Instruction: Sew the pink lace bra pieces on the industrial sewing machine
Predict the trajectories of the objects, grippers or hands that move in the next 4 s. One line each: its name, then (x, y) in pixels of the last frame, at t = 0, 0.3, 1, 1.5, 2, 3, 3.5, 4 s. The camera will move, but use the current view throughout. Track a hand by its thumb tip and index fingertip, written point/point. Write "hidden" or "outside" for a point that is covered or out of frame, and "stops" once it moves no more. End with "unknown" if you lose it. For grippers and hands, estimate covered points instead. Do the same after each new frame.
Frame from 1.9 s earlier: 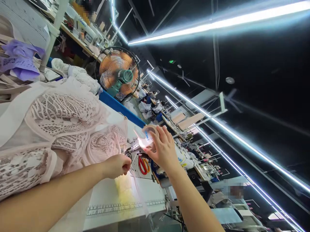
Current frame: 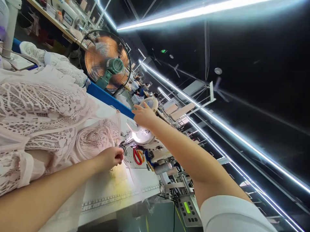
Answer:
thin sewing thread: (124, 151) (118, 144) (119, 145) (119, 144) (119, 145) (118, 144) (119, 145) (121, 146)
left hand: (118, 162)/(119, 162) (114, 151)/(115, 151) (114, 153)/(115, 154) (115, 152)/(116, 153) (115, 153)/(115, 154) (114, 154)/(115, 154) (115, 154)/(116, 154) (116, 155)/(116, 155)
right hand: (138, 119)/(135, 122) (137, 120)/(135, 121) (139, 119)/(136, 122) (139, 118)/(137, 118) (138, 119)/(134, 121) (136, 120)/(134, 121) (157, 148)/(155, 156) (160, 177)/(170, 187)

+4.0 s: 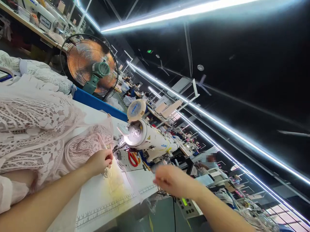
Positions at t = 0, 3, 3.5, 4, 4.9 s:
thin sewing thread: (113, 153) (153, 138) (139, 138) (127, 145) (111, 150)
right hand: (153, 178)/(164, 187) (151, 139)/(150, 133) (146, 115)/(143, 119) (131, 126)/(131, 125) (118, 165)/(112, 161)

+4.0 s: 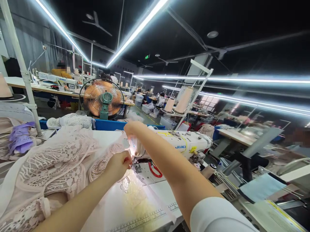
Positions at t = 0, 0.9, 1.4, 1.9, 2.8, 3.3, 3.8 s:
thin sewing thread: (131, 157) (121, 165) (131, 156) (132, 158) (128, 158) (133, 159) (133, 163)
right hand: (132, 138)/(131, 137) (130, 179)/(125, 176) (132, 175)/(130, 170) (131, 175)/(131, 168) (130, 180)/(128, 175) (134, 177)/(132, 173) (134, 180)/(132, 173)

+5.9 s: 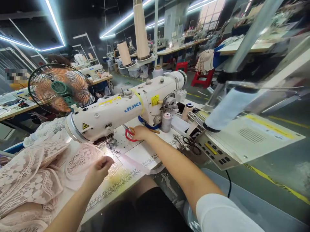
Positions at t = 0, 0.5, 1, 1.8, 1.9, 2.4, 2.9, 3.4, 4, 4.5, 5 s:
red and orange scissors: (131, 133) (127, 154) (121, 189) (135, 132) (135, 137) stops
thin sewing thread: (112, 159) (107, 160) (104, 164) (102, 152) (106, 155) (103, 154) (105, 155) (104, 155) (106, 153) (110, 147) (108, 146)
left hand: (115, 160)/(112, 165) (108, 163)/(106, 167) (104, 165)/(103, 169) (101, 153)/(104, 156) (102, 155)/(105, 156) (103, 160)/(108, 161) (102, 159)/(107, 161) (103, 160)/(106, 165) (105, 160)/(109, 164) (97, 148)/(100, 143) (102, 148)/(107, 147)

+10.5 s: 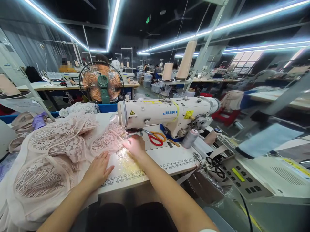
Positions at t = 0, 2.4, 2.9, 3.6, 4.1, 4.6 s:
metal bobbin case: hidden hidden hidden (142, 189) (116, 165) (149, 154)
right hand: (123, 142)/(127, 142) (150, 153)/(153, 159) (149, 152)/(150, 157) (145, 175)/(134, 181) (142, 175)/(139, 165) (153, 159)/(151, 142)

